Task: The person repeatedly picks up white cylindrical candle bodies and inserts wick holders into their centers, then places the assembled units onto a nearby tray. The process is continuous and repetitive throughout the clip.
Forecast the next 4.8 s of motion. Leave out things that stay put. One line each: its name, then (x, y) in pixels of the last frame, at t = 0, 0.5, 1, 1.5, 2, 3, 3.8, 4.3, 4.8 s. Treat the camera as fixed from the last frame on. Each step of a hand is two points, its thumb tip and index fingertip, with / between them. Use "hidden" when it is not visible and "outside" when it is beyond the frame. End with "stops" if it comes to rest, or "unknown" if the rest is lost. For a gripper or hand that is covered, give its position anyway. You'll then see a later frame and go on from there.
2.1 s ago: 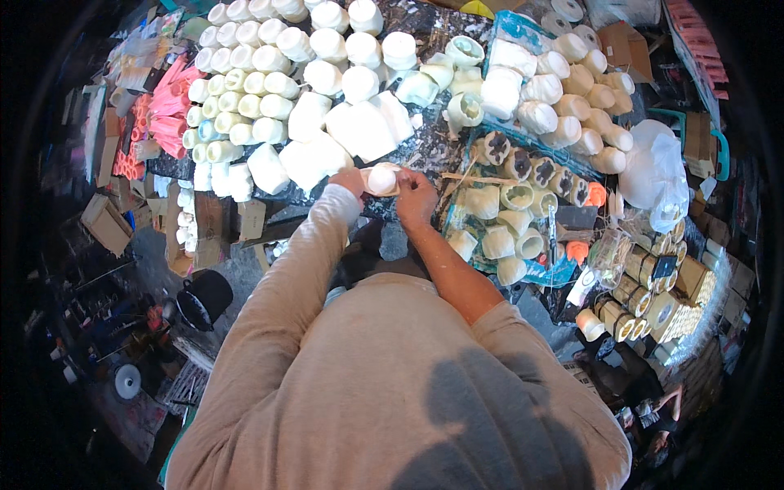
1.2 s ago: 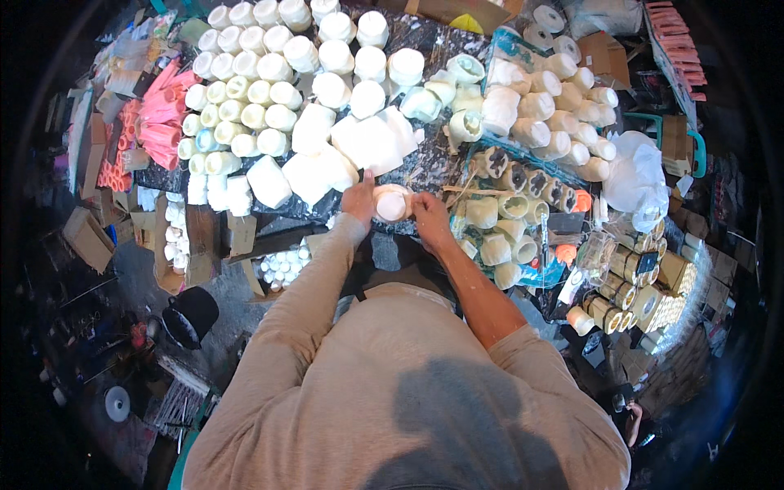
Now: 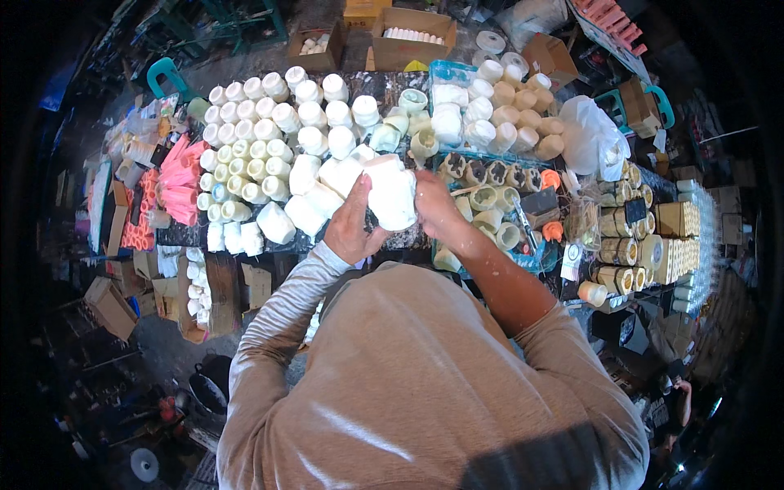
white flexible candle mold: (392, 195) (384, 172) (379, 197) (387, 205) (378, 202) (376, 201) (379, 205) (367, 217) (372, 221)
left hand: (387, 223)/(362, 173) (388, 211)/(351, 160) (388, 231)/(361, 196) (389, 240)/(367, 213) (394, 228)/(366, 202) (388, 229)/(353, 198) (394, 230)/(370, 190) (385, 237)/(344, 207) (390, 239)/(352, 217)
right hand: (405, 175)/(399, 173) (387, 221)/(405, 151) (381, 224)/(401, 192) (381, 223)/(393, 181) (380, 182)/(399, 185) (389, 181)/(406, 197) (382, 188)/(387, 180) (378, 245)/(387, 205) (382, 241)/(387, 212)

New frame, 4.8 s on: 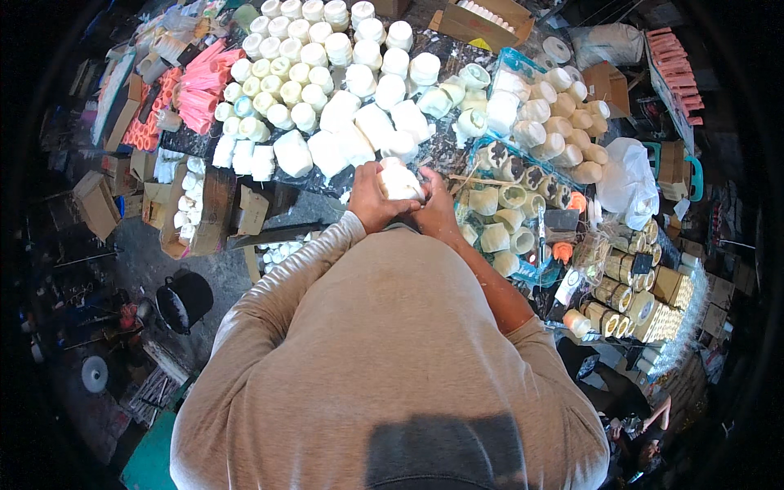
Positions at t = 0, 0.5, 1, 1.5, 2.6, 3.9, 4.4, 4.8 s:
white flexible candle mold: (399, 181) (409, 194) (412, 190) (412, 191) (411, 191) (419, 193) (419, 198) (447, 203)
white textured candle: hidden hidden hidden hidden hidden hidden (396, 207) (400, 178)
left hand: (413, 206)/(379, 171) (417, 210)/(395, 189) (414, 205)/(394, 187) (422, 209)/(402, 197) (416, 212)/(406, 200) (414, 202)/(407, 200) (403, 227)/(401, 187) (401, 197)/(398, 170)
right hand: (403, 205)/(417, 177) (411, 218)/(426, 201) (414, 206)/(422, 204) (413, 217)/(417, 211) (407, 206)/(421, 186) (417, 196)/(436, 191) (426, 199)/(422, 186) (448, 197)/(449, 183)

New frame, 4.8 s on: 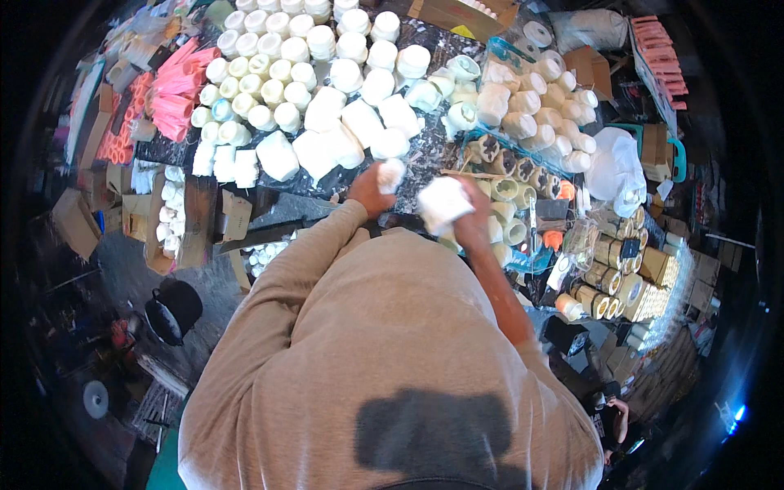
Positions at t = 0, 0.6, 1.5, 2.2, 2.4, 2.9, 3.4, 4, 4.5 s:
white flexible candle mold: (443, 202) (437, 184) (443, 167) (458, 159) (462, 157) (552, 71) (503, 51) hidden hidden
white textured candle: (390, 175) (383, 179) hidden hidden hidden (388, 177) (393, 178) (374, 185) (356, 223)
left hand: (392, 195)/(387, 167) (387, 199)/(378, 165) (427, 149)/(429, 151) (438, 134)/(439, 143) (423, 143)/(413, 144) (389, 199)/(365, 167) (391, 192)/(372, 172) (389, 196)/(370, 173) (381, 239)/(367, 217)
right hand: (444, 196)/(444, 181) (440, 190)/(452, 177) (452, 171)/(452, 157) (444, 174)/(460, 147) (462, 167)/(471, 143) (503, 85)/(509, 69) (510, 65)/(510, 39) (479, 66)/(477, 47) (372, 219)/(366, 205)

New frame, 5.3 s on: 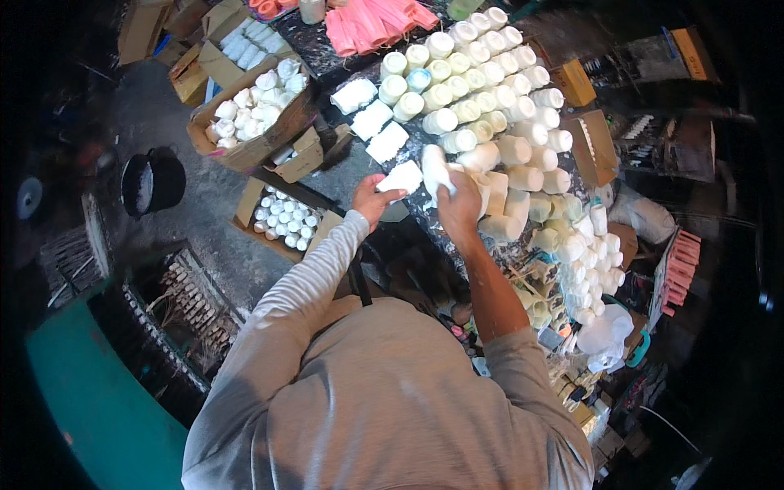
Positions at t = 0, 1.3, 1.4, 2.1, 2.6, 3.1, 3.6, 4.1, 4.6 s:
white textured candle: (401, 179) (412, 168) stops
wide white cylindrical mold: (436, 171) (515, 275) (503, 270) (503, 190) (539, 211) stops
cream flexible candle mold: (574, 270) (574, 270) (574, 270) (574, 270) (574, 270) (569, 265) (565, 268) (571, 265) (546, 294)
left hand: (403, 191)/(386, 176) (494, 276)/(500, 254) (482, 268)/(483, 245) (469, 171)/(472, 148) (482, 228)/(498, 217) (486, 242)/(505, 220) (472, 270)/(485, 254) (473, 276)/(481, 259) (511, 292)/(519, 270)
right hand: (443, 187)/(450, 178) (485, 286)/(501, 265) (481, 292)/(486, 273) (518, 276)/(521, 271) (490, 258)/(498, 250) (566, 273)/(577, 269) (555, 275)/(569, 270) (565, 272)/(580, 270) (553, 306)/(544, 293)

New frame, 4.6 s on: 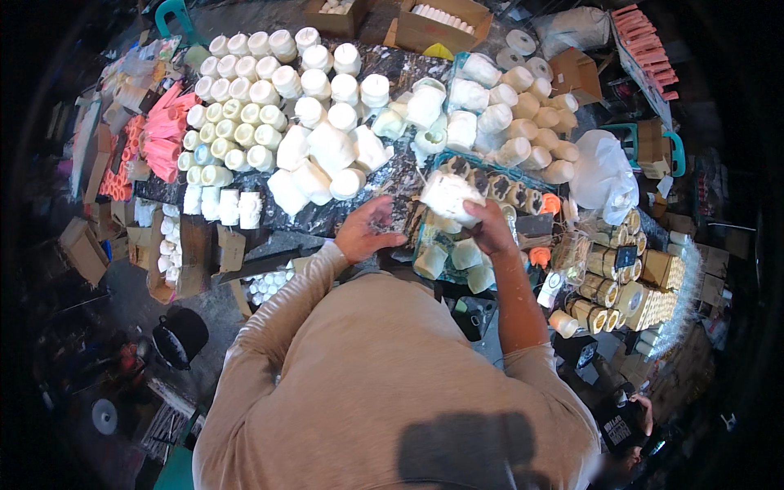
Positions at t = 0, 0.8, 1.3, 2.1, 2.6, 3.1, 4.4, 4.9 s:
cream flexible candle mold: (451, 198) (404, 232) (399, 230) (382, 242) (382, 226) (371, 218) stops
left hand: (399, 231)/(395, 203) (377, 225)/(377, 217) (376, 241)/(371, 218) (364, 212)/(377, 227) (373, 219)/(371, 213) (362, 217)/(360, 207) (356, 216)/(356, 217) (347, 214)/(342, 217)
right hand: (466, 205)/(455, 197) (396, 249)/(415, 237) (411, 229)/(404, 239) (393, 233)/(397, 230) (394, 216)/(391, 217) (377, 216)/(381, 212) (383, 215)/(383, 216) (385, 212)/(387, 213)

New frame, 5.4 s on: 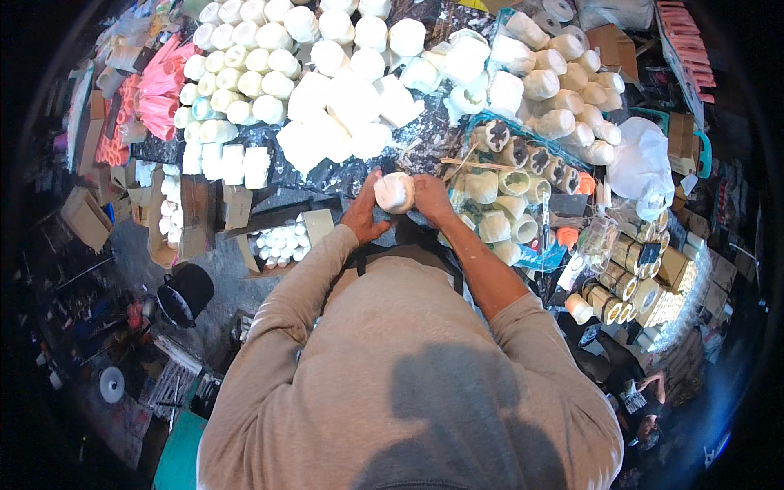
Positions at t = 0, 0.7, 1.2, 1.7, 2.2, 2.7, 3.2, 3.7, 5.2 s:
cream flexible candle mold: (394, 192) (395, 182) (395, 188) (413, 180) (455, 184) (433, 161) (431, 175) (404, 146) (464, 155)
left hand: (391, 217)/(381, 173) (393, 206)/(377, 158) (390, 206)/(384, 187) (401, 198)/(394, 184) (401, 190)/(401, 149) (411, 141)/(417, 140) (432, 153)/(435, 156) (392, 111)/(383, 125) (436, 147)/(441, 117)
right hand: (414, 177)/(412, 187) (399, 222)/(417, 171) (390, 214)/(409, 195) (413, 191)/(419, 170) (451, 187)/(452, 173) (430, 172)/(444, 155) (452, 145)/(427, 144) (424, 187)/(445, 160) (467, 166)/(482, 140)

